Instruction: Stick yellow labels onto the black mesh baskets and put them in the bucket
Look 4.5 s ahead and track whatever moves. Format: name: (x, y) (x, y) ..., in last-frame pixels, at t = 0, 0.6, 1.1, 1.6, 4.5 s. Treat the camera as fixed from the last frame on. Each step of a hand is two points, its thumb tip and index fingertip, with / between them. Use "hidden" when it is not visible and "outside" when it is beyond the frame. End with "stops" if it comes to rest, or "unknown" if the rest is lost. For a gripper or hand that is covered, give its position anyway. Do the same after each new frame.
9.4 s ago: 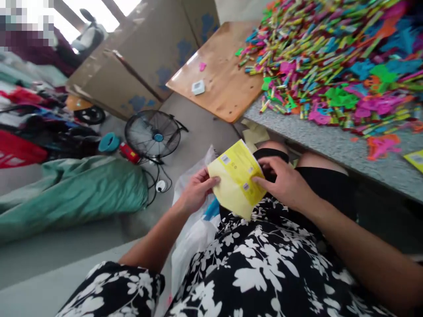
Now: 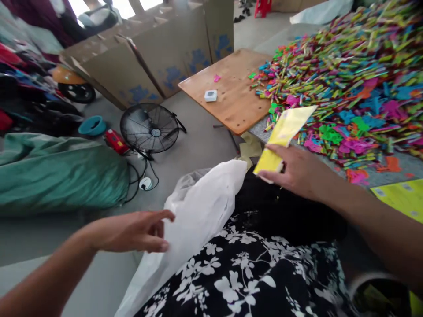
yellow label sheet: (283, 139) (206, 179) (207, 175) (175, 156) (209, 136)
white plastic bag: (192, 220) (176, 232) (174, 248) (160, 233) (204, 160)
right hand: (259, 172)/(266, 148) (218, 205)/(218, 198) (216, 205)/(217, 191) (193, 205)/(187, 175) (224, 150)/(223, 152)

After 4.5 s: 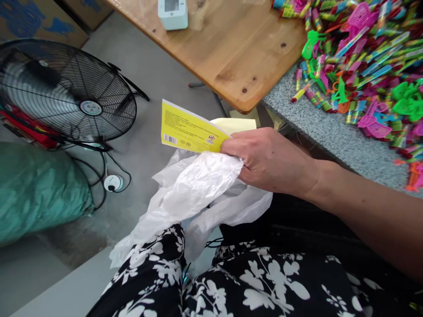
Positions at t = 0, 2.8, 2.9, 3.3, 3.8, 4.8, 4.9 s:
yellow label sheet: (195, 130) (54, 179) (48, 184) (122, 173) (155, 146) hidden hidden
white plastic bag: (195, 195) outside outside outside outside (194, 265) (194, 265)
loose bunch of black mesh panels: hidden hidden hidden hidden outside hidden (375, 282)
right hand: (234, 161)/(231, 164) (116, 208)/(123, 200) (111, 212)/(117, 203) (126, 261)/(137, 216) (123, 289)/(145, 222) unknown

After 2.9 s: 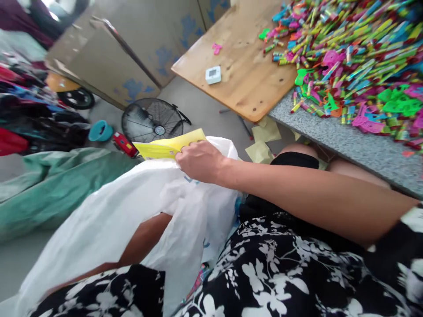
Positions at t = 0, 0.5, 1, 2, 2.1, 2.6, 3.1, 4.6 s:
yellow label sheet: (169, 146) (188, 148) (206, 129) hidden hidden outside outside outside
white plastic bag: (142, 211) (134, 233) (122, 215) (215, 212) stops
loose bunch of black mesh panels: hidden hidden (148, 233) (228, 155) (280, 165) outside (408, 269) outside
right hand: (184, 161)/(184, 162) (184, 195)/(189, 175) (187, 192)/(196, 169) unknown

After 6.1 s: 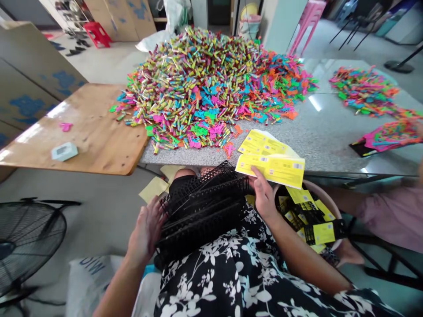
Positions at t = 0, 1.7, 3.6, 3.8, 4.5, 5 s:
yellow label sheet: hidden (219, 173) hidden outside (131, 276) (132, 280)
single yellow label: hidden (236, 191) (244, 165) (240, 183) (221, 220) (218, 228)
single black mesh panel: hidden hidden (205, 222) (205, 222) (198, 230) (193, 236)

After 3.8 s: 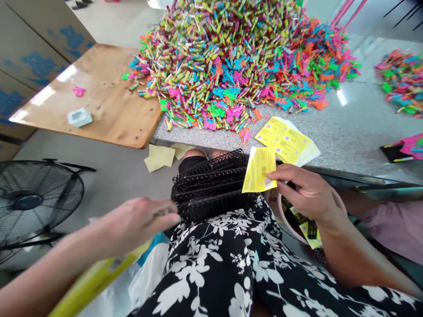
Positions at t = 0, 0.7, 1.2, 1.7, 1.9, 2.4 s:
yellow label sheet: (96, 280) (145, 241) stops
single yellow label: (260, 170) (237, 204) (229, 211) (230, 207) stops
single black mesh panel: (217, 204) (209, 210) (205, 215) (207, 211) stops
left hand: (178, 220)/(176, 207) (203, 198)/(200, 189) (202, 201)/(199, 194) stops
right hand: (273, 183)/(266, 177) (249, 207)/(248, 207) (239, 211)/(234, 216) (235, 209)/(236, 209) (237, 208)/(235, 203) (248, 217)/(233, 208)

